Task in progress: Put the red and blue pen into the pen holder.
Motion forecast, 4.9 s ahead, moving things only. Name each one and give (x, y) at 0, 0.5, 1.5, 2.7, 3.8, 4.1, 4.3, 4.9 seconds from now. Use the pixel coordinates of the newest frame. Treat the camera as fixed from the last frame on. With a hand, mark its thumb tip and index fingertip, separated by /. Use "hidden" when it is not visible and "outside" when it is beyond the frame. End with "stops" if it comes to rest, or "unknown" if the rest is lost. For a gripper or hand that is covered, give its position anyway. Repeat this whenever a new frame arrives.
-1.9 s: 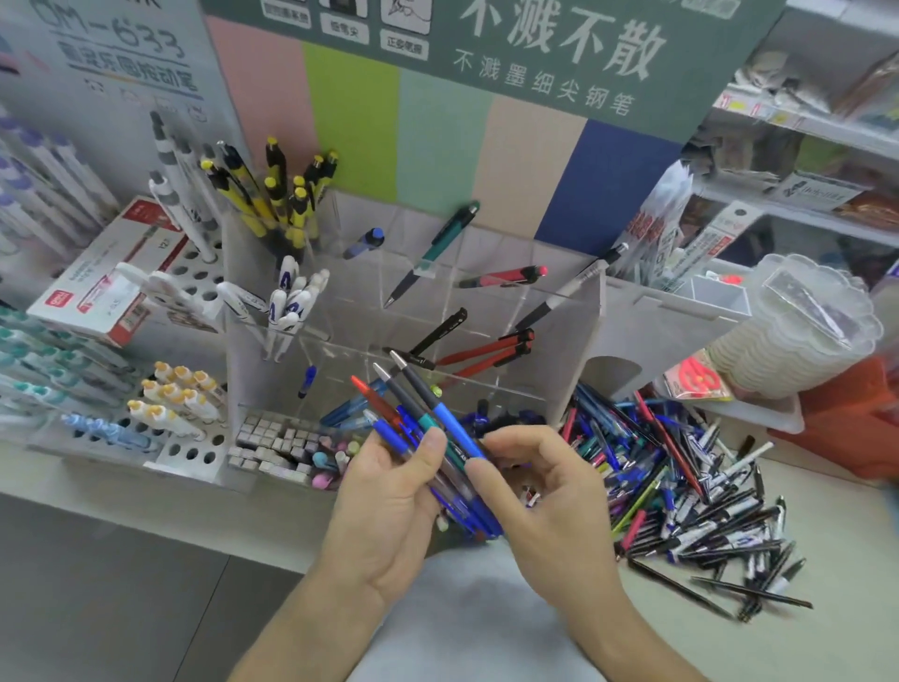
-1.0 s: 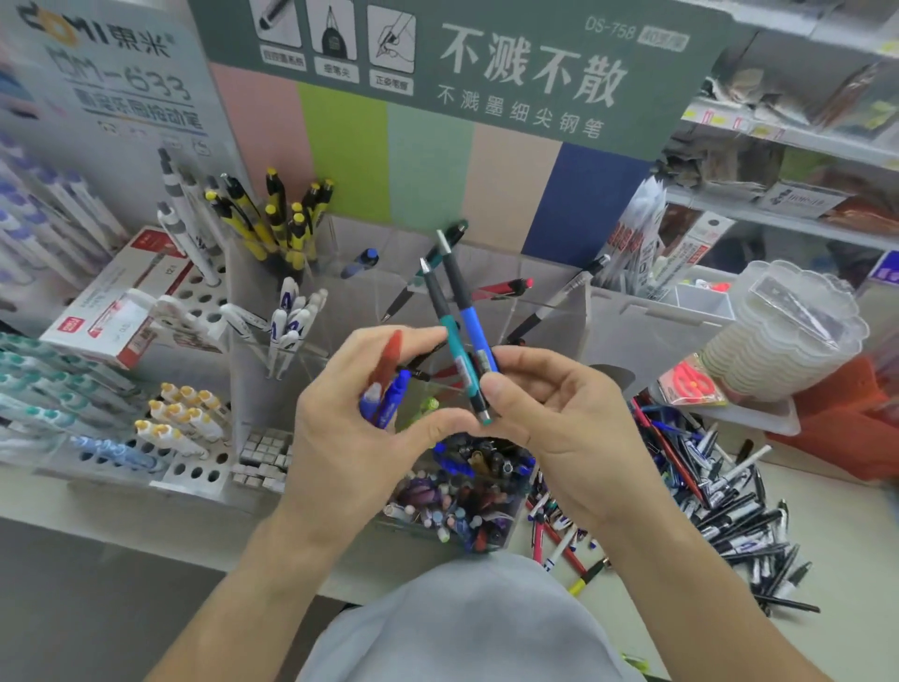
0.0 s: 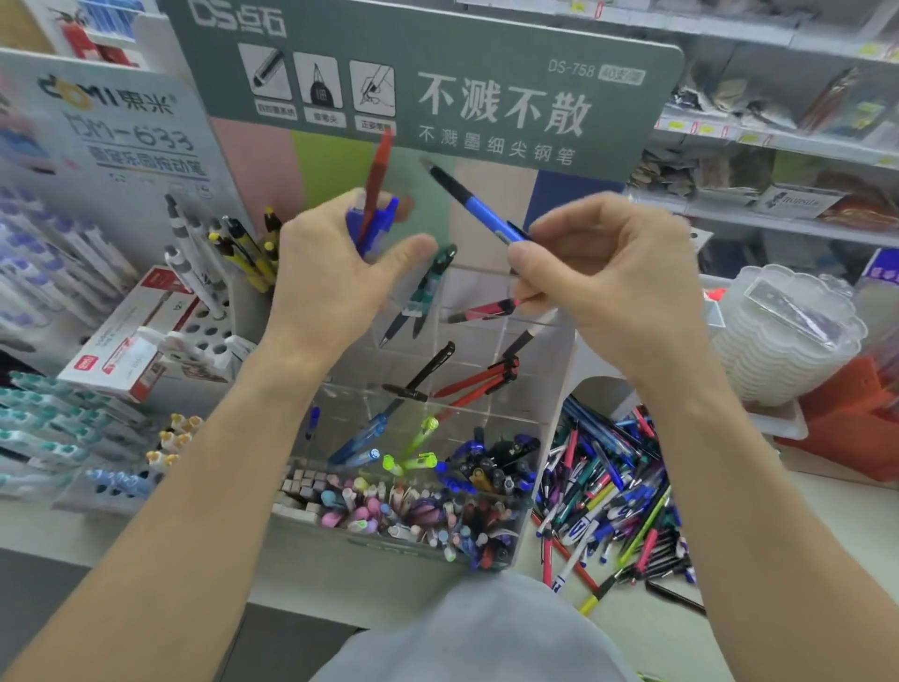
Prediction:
blue pen with black grip: (479, 210) (363, 278) stops
bunch of clear blue pens: (371, 228) (329, 404) (420, 459) (441, 466) (305, 434) stops
red pen: (375, 183) (327, 364) (367, 409) (394, 481) (264, 431) (402, 431) (519, 366) (480, 380)
slim black pen: hidden hidden hidden hidden hidden hidden (424, 373) (424, 344)
left hand: (431, 228)/(401, 216) (345, 342)/(353, 312) (417, 423)/(408, 449) (414, 469)/(428, 491) (246, 470)/(267, 439) (390, 448)/(398, 423) (436, 391)/(434, 354) (458, 353)/(431, 338)
right hand: (518, 252)/(533, 240) (365, 233)/(373, 184) (469, 482)/(464, 478) (404, 527)/(441, 526) (299, 426)/(293, 382) (400, 428)/(393, 406) (505, 377)/(511, 350) (528, 375)/(524, 362)

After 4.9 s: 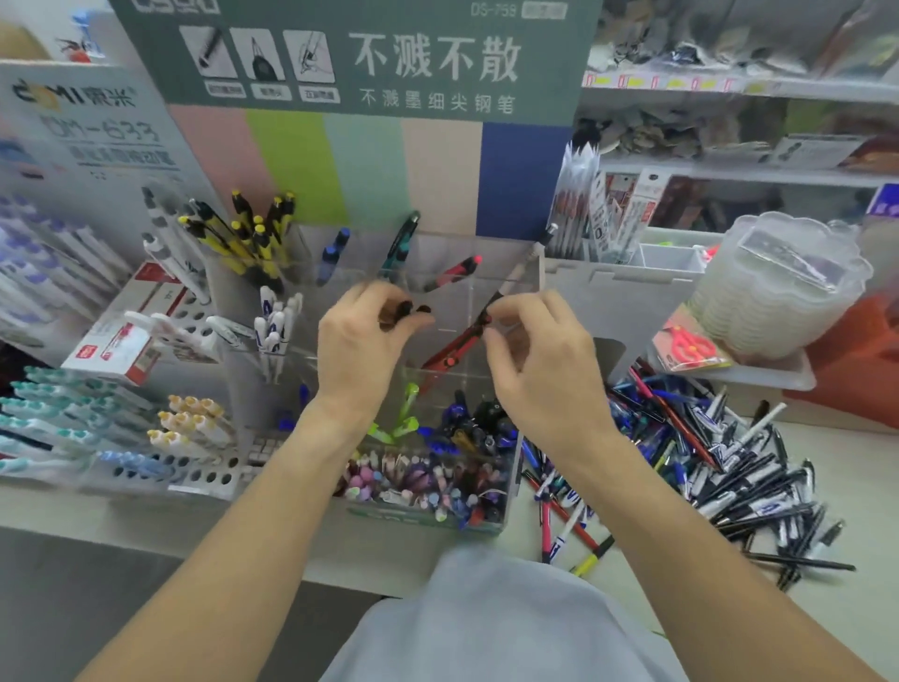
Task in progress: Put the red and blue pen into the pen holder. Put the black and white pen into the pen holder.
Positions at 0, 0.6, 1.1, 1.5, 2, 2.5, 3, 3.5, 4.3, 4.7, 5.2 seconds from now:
slim black pen: (399, 312) (407, 334) stops
bundle of assorted pens: hidden hidden (581, 527) (572, 513) (571, 465) (683, 447) (689, 483) (698, 490) (705, 486) (701, 486) (669, 484)
bunch of white pens with blue ends: hidden hidden hidden hidden hidden hidden hidden hidden (727, 446) (712, 443) (696, 442)
left hand: (429, 317)/(402, 304) (617, 491)/(610, 476) (622, 572)/(562, 504) (582, 520)/(562, 483) (579, 457)/(579, 460) (709, 451)/(681, 456) (713, 471)/(692, 467) (737, 482)/(710, 495) (738, 492)/(736, 499) (737, 508)/(731, 476) (713, 501)/(699, 502)
right hand: (493, 330)/(489, 318) (688, 563)/(738, 528) (670, 544)/(696, 522) (684, 529)/(699, 515) (719, 490)/(729, 508) (742, 519)/(810, 538) (748, 508)/(758, 520) (732, 483)/(728, 505) (740, 466)/(732, 482) (703, 464)/(701, 433) (704, 428)/(703, 402)

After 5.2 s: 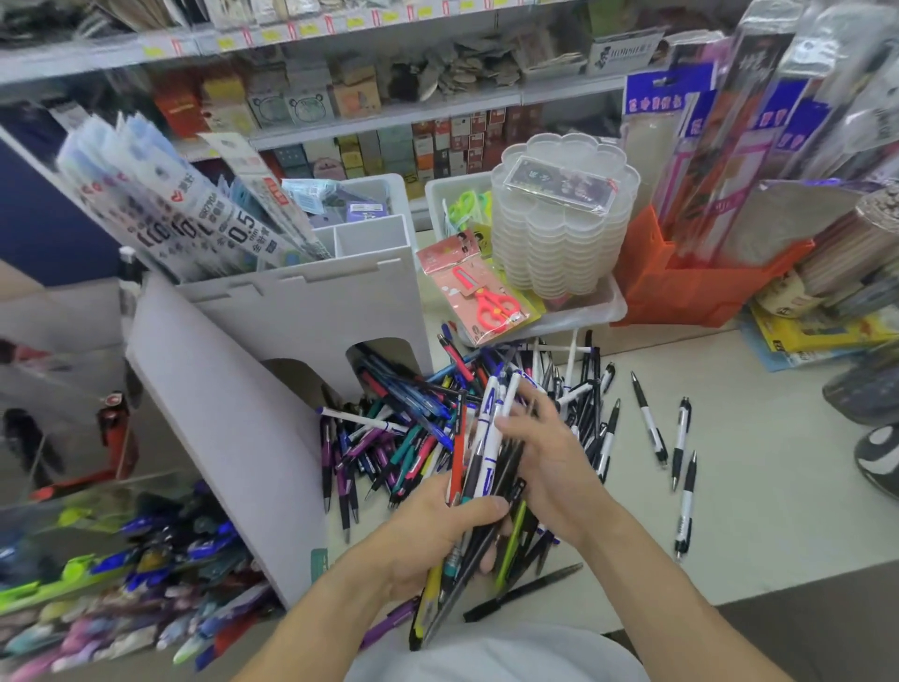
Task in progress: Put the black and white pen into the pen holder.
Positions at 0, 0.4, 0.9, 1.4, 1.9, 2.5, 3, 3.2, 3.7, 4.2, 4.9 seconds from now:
bundle of assorted pens: (464, 499) (449, 510) (443, 488) (450, 539) (449, 549) (454, 552) (454, 539) (455, 541) (443, 550) (440, 570) (446, 568)
bunch of white pens with blue ends: (487, 436) (465, 454) (452, 424) (453, 518) (458, 549) (511, 472) (501, 477) (470, 465) (527, 527) (497, 491) (519, 496)
left hand: (510, 506)/(504, 504) (503, 554)/(487, 516) (493, 484)/(485, 476) (493, 571)/(491, 526) (488, 588)/(497, 546) (498, 581)/(492, 548) (494, 557)/(489, 511) (495, 560)/(488, 526) (485, 553)/(483, 531) (476, 567)/(490, 542) (490, 585)/(495, 557)
right hand: (484, 423)/(496, 381) (458, 409)/(463, 376) (428, 398)/(450, 346) (434, 455)/(432, 454) (451, 468)/(431, 457) (521, 405)/(524, 389) (432, 444)/(433, 442) (474, 390)/(461, 404) (472, 451)/(467, 462) (450, 499)/(448, 489) (464, 440)/(459, 443)

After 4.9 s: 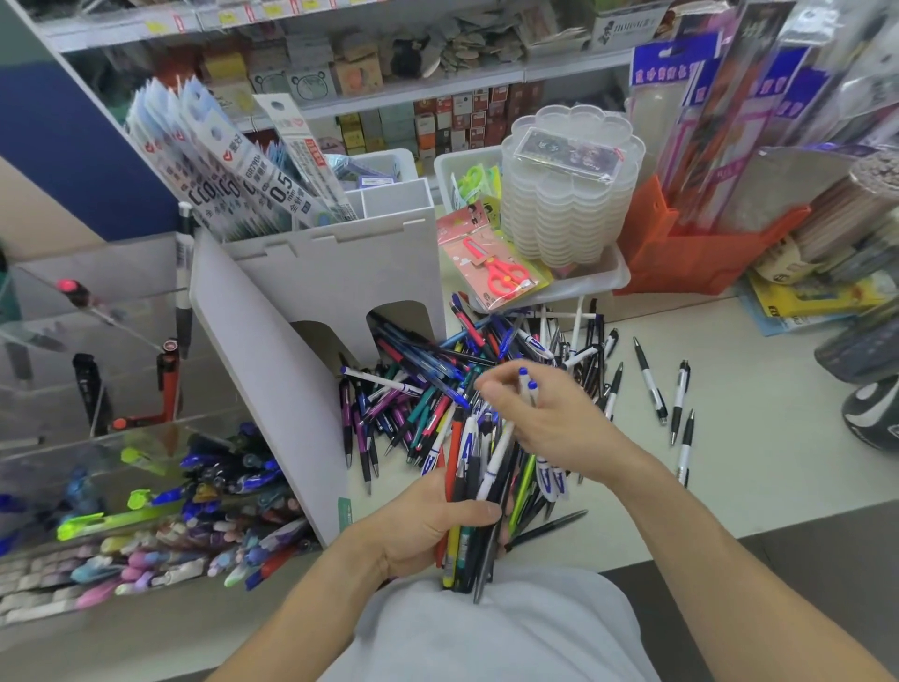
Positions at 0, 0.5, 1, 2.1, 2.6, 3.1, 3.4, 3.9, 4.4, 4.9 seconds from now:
bundle of assorted pens: (466, 503) (455, 501) (414, 465) (410, 449) (428, 482) (411, 493) (388, 505) (243, 526) outside outside
bunch of white pens with blue ends: (534, 436) (565, 381) (521, 428) (517, 515) (497, 495) (498, 533) (478, 518) (363, 508) (209, 497) outside
left hand: (507, 515)/(511, 495) (490, 513)/(494, 481) (453, 431)/(450, 434) (455, 433)/(443, 436) (465, 457)/(466, 465) (456, 470)/(449, 473) (439, 491)/(445, 459) (326, 504)/(309, 513) (85, 539)/(96, 517) outside
right hand: (483, 387)/(477, 391) (560, 336)/(562, 353) (541, 391)/(532, 404) (492, 467)/(486, 499) (460, 473)/(455, 491) (456, 518)/(459, 549) (420, 576)/(431, 569) (384, 529)/(395, 548) (235, 479)/(221, 501) outside

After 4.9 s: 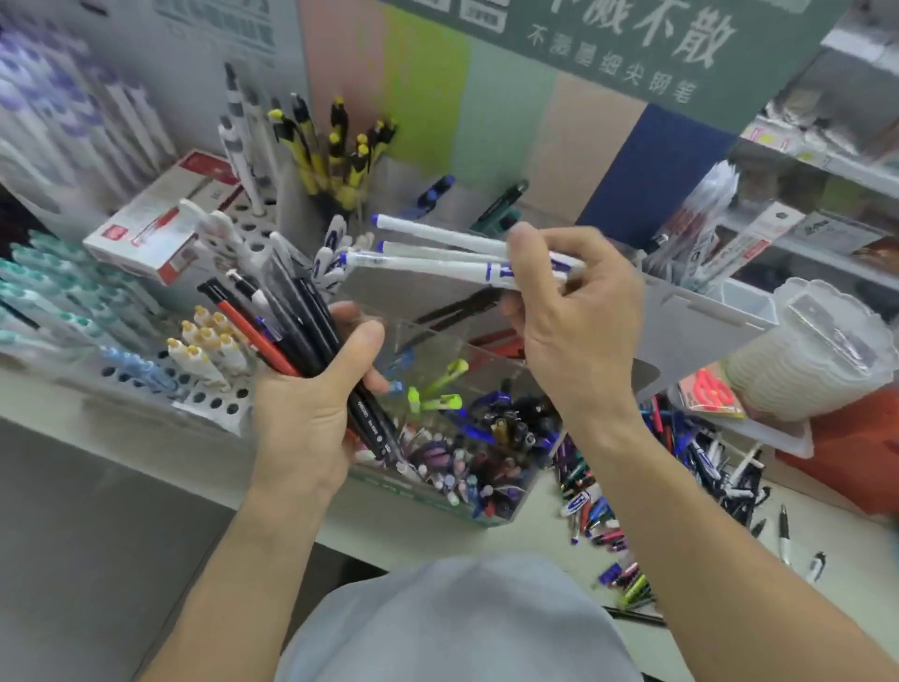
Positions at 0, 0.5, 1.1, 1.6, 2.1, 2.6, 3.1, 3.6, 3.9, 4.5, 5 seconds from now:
bundle of assorted pens: (309, 359) (238, 329) (264, 289) (305, 384) (417, 458) (457, 485) (481, 512) (477, 524) (474, 525) (480, 536) (501, 550)
bunch of white pens with blue ends: (464, 257) (329, 261) (332, 231) (315, 261) stops
bunch of slim black pens: hidden hidden hidden hidden (439, 468) (546, 393) (496, 484) (516, 486) (539, 481) (566, 484) (563, 463)
teal pen with black grip: hidden hidden hidden hidden hidden (477, 527) (488, 546) (497, 563) (495, 564) (497, 575) (519, 580)
left hand: (376, 327)/(360, 317) (296, 309)/(285, 304) (313, 275)/(300, 280) (333, 340)/(349, 351) (454, 418)/(469, 428) (482, 438)/(491, 449) (506, 475)/(517, 470) (506, 495)/(520, 482) (502, 498)/(515, 487) (515, 503)/(514, 496) (529, 548)/(544, 493)
right hand: (519, 227)/(514, 254) (298, 222)/(324, 215) (323, 252)/(343, 193) (333, 262)/(319, 224) (429, 379)/(424, 376) (590, 463)/(611, 450) (498, 516)/(510, 516) (508, 500)/(505, 514) (539, 509)/(524, 516) (556, 461)/(536, 489) (525, 467)/(524, 480)

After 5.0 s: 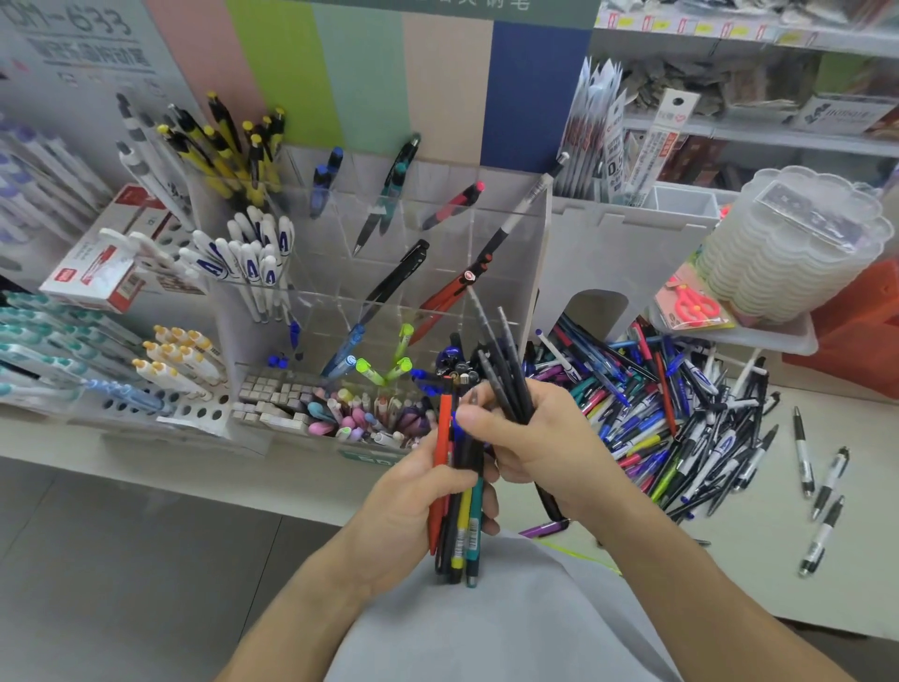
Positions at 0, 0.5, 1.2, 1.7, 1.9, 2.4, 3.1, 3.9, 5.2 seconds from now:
bundle of assorted pens: (455, 489) (415, 457) (333, 396) (320, 387) (340, 400) (426, 464) (466, 481) (398, 423) (353, 398)
bunch of slim black pens: (515, 401) (514, 463) (446, 403) (441, 225) (384, 266) (391, 286) stops
black and white click pen: (432, 416) (424, 408) (311, 352) (299, 332) (325, 333) (456, 424) (500, 466) (444, 392) (451, 377)
teal pen with black grip: (475, 513) (434, 520) (403, 441) (354, 412) (369, 425) (442, 491) (494, 520) (441, 416) (442, 392)
left hand: (477, 482)/(495, 431) (468, 425)/(464, 432) (388, 356)/(388, 366) (342, 329)/(353, 364) (361, 339)/(375, 351) (458, 412)/(499, 411) (499, 473)/(505, 432) (422, 393)/(437, 368) (370, 356)/(388, 386)
right hand: (466, 409)/(472, 422) (484, 454)/(473, 466) (492, 391)/(470, 396) (436, 218)/(441, 202) (370, 261)/(375, 236) (427, 350)/(424, 355) (464, 420)/(457, 399) (454, 408)/(456, 397) (489, 388)/(473, 367)

